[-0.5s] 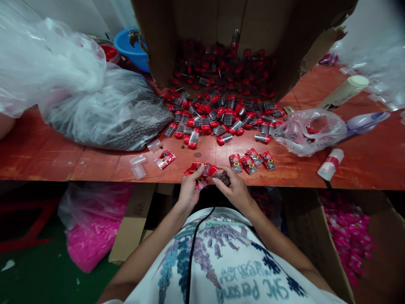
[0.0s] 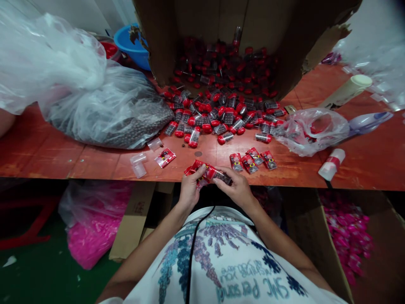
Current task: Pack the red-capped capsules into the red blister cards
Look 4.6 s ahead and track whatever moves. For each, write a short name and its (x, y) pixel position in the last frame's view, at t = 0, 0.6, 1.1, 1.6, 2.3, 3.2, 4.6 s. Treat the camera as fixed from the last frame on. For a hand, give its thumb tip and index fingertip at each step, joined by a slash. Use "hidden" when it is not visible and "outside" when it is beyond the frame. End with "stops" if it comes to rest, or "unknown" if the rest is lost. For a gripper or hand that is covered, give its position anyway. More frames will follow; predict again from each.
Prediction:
bunch of red blister cards: (199, 172) (202, 169) (208, 171) (224, 184) (250, 197) (251, 194) (269, 227)
red-capped capsule: (220, 176) (221, 177) (227, 178) (241, 193) (260, 205) (262, 205) (277, 234)
left hand: (206, 167)/(203, 168) (214, 174)/(210, 169) (221, 177)/(216, 172) (238, 194)/(231, 175) (262, 207)/(253, 200) (263, 202)/(253, 197) (282, 240)/(268, 232)
right hand: (217, 180)/(215, 169) (217, 181)/(216, 169) (221, 184)/(223, 174) (235, 200)/(240, 189) (256, 212)/(256, 196) (260, 212)/(260, 200) (276, 243)/(278, 228)

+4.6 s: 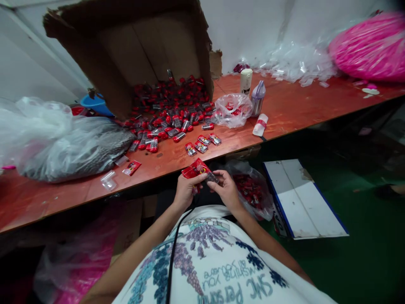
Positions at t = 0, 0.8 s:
right hand: (210, 183)/(214, 174) (205, 178)/(205, 167)

